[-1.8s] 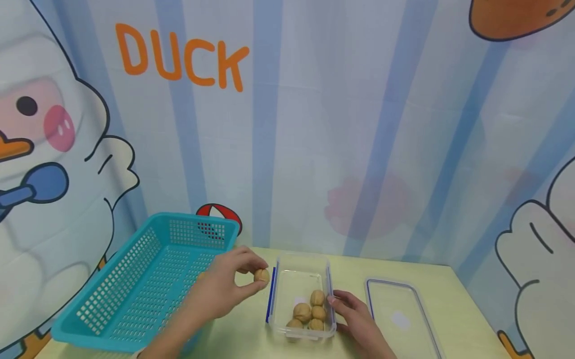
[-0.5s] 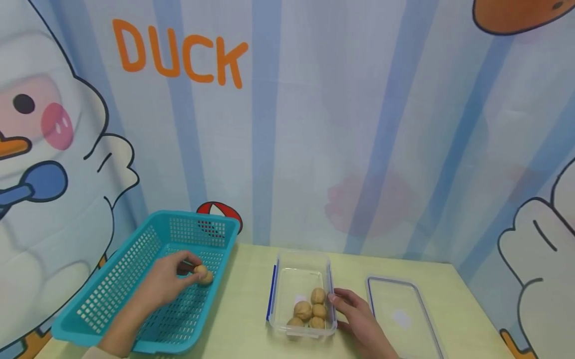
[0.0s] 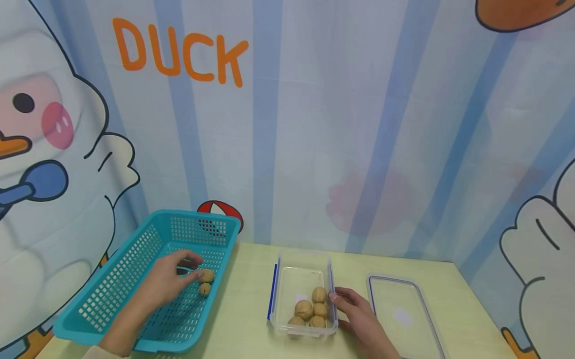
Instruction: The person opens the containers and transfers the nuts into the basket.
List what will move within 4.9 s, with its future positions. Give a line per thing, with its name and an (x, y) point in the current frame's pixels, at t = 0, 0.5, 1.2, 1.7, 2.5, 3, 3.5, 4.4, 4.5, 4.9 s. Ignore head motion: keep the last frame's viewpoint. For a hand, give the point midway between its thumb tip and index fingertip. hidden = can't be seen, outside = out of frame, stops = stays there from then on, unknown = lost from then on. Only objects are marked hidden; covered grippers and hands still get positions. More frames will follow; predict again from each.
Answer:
left hand: (210, 260) (243, 261) (309, 274) (320, 274) (318, 282) stops

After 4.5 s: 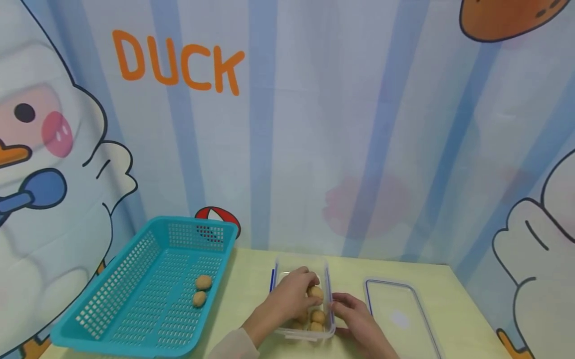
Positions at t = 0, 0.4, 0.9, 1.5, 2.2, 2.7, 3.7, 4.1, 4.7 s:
oval walnut: (315, 293) (315, 292) (292, 272) (233, 257) (188, 262) (182, 273) (164, 295) stops
left hand: (317, 285) (317, 286) (295, 269) (242, 250) (203, 254) (195, 265) (194, 265) (218, 264) (287, 278)

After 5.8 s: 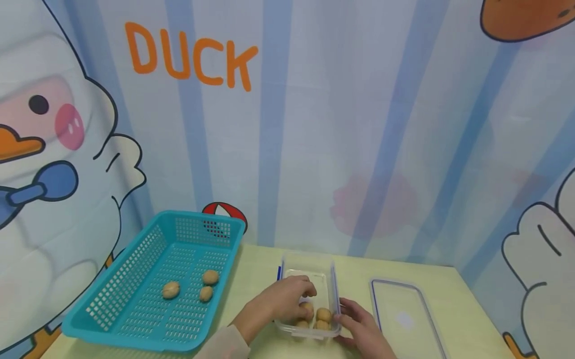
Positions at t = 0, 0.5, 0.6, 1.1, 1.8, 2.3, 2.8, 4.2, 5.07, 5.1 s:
large walnut: (306, 311) (306, 311) (307, 311) (306, 311) (311, 300) (301, 289) (264, 277) (196, 279) (170, 330) (170, 330)
left hand: (311, 295) (311, 299) (310, 300) (310, 301) (314, 290) (302, 281) (268, 272) (207, 269) (255, 263) (261, 265)

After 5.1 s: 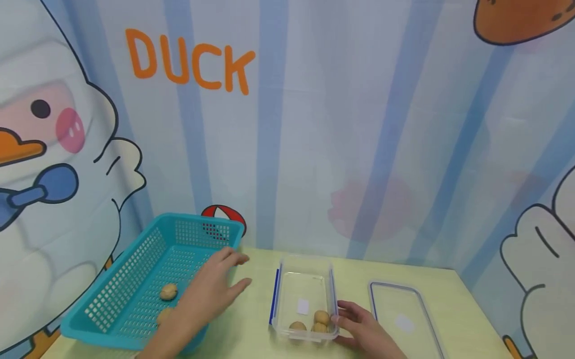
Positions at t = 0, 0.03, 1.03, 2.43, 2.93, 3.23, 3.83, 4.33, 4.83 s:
round walnut: (322, 317) (322, 317) (322, 317) (322, 298) (312, 298) (290, 289) (215, 275) (191, 275) (188, 277)
left hand: (253, 265) (259, 266) (325, 298) (323, 289) (312, 289) (292, 282) (224, 269) (202, 267) (200, 271)
right hand: (330, 298) (331, 297) (327, 270) stops

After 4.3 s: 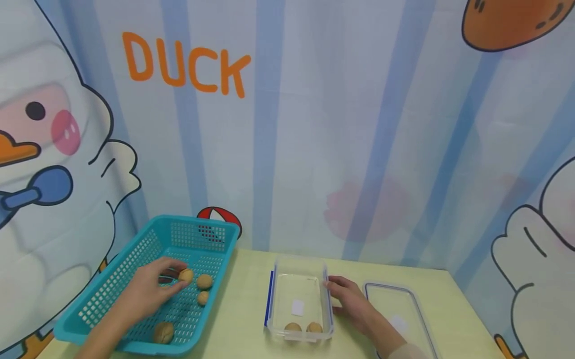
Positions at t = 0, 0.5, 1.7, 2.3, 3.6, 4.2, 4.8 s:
round walnut: (186, 276) (183, 279) hidden (186, 291) stops
left hand: (197, 269) (195, 273) (216, 263) (294, 288) (314, 311) (313, 317) (312, 316)

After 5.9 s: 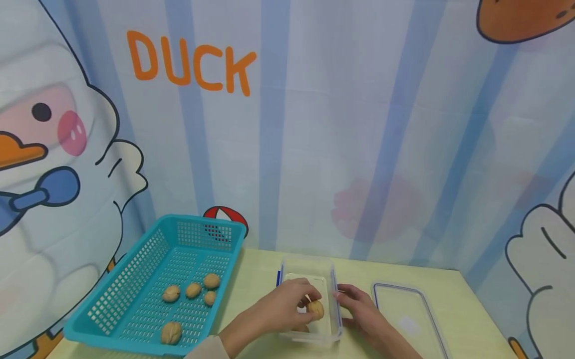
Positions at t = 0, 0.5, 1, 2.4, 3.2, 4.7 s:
round walnut: (315, 310) (312, 307) (270, 289) (203, 276) (196, 297) (196, 297)
left hand: (317, 300) (313, 300) (276, 283) (212, 268) (218, 260) (307, 307)

